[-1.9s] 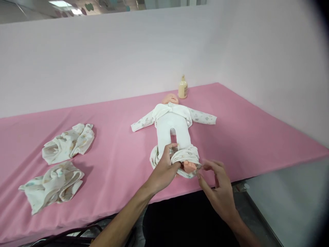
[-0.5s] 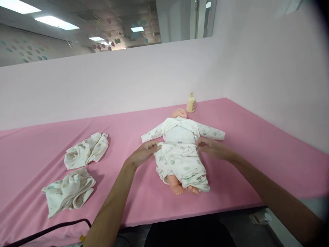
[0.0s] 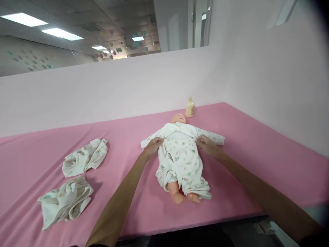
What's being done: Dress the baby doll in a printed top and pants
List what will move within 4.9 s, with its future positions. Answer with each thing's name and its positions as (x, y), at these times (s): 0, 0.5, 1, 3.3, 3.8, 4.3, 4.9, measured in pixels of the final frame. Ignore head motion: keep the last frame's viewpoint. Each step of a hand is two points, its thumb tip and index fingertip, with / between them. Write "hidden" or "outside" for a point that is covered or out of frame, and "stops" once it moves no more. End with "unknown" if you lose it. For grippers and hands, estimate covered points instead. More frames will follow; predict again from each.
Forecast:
left hand: (165, 138)/(164, 144) (163, 145)/(165, 145) (162, 142)/(163, 142) unknown
right hand: (196, 141)/(196, 142) (199, 149)/(196, 148) (195, 140)/(193, 137) (165, 134)/(169, 133) unknown

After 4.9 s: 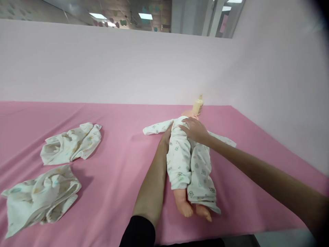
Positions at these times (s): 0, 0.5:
left hand: (175, 121)/(183, 124) (175, 126)/(175, 133)
right hand: (181, 126)/(182, 124) (199, 136)/(199, 137)

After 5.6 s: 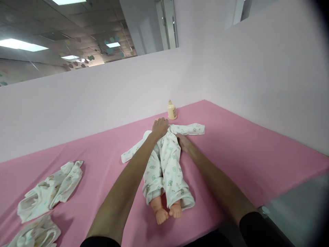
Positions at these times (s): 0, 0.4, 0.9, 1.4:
left hand: (169, 125)/(167, 126) (164, 127)/(162, 126) (163, 131)/(160, 131) (158, 128)/(158, 129)

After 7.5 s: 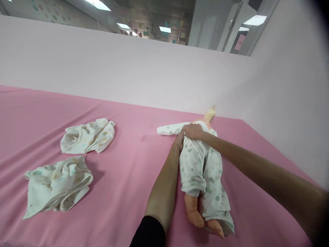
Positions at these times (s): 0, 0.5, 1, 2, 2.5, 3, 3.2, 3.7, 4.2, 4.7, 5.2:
printed baby pants: (203, 172) (203, 172) (202, 164) (203, 177) (204, 173) (215, 184) (211, 180) (212, 180) (219, 181) (245, 197) (245, 197)
baby doll: (200, 148) (201, 148) (202, 147) (202, 149) (205, 150) (208, 151) (206, 150) (207, 152) (212, 149) (229, 157) (229, 157)
printed baby top: (203, 126) (203, 126) (203, 126) (203, 126) (203, 126) (203, 126) (203, 126) (203, 126) (210, 130) (216, 130) (223, 140)
right hand: (188, 134)/(186, 134) (188, 129)/(190, 129) (199, 199)/(196, 202) (197, 233)/(193, 237) (203, 214)/(192, 204) (188, 143)/(193, 140) (191, 134)/(194, 136) (192, 132)/(194, 131) (214, 138)/(216, 136) (219, 128)/(218, 132) (222, 146)/(221, 146)

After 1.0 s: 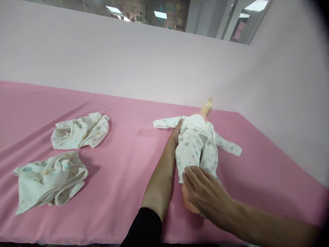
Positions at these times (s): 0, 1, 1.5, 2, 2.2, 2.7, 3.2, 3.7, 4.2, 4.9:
printed baby pants: (197, 156) (198, 169) (199, 164) (209, 175) (205, 171) (206, 171) (213, 172) (238, 186) stops
baby doll: (197, 139) (198, 142) (201, 143) (203, 144) (201, 143) (202, 145) (207, 142) (224, 149) stops
printed baby top: (197, 125) (197, 125) (197, 125) (197, 125) (197, 125) (197, 125) (206, 123) (213, 123) (219, 132) (227, 136)
right hand: (194, 189)/(191, 192) (192, 220)/(188, 224) (198, 203)/(188, 194) (185, 137)/(189, 134) (188, 128)/(190, 129) (188, 125)/(191, 124) (210, 131)/(212, 129) (215, 121)/(214, 125) (217, 139)/(217, 139) (228, 153)/(234, 159)

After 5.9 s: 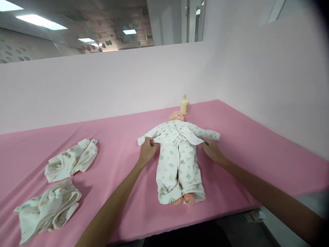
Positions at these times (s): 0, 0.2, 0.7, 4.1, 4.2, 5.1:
left hand: (156, 143)/(154, 141) (158, 140)/(156, 138) (153, 149)/(154, 145) unknown
right hand: (202, 142)/(206, 148) (197, 138)/(202, 146) (205, 146)/(206, 151) (177, 121)/(177, 121) (176, 120)/(177, 122) (178, 119)/(182, 119)

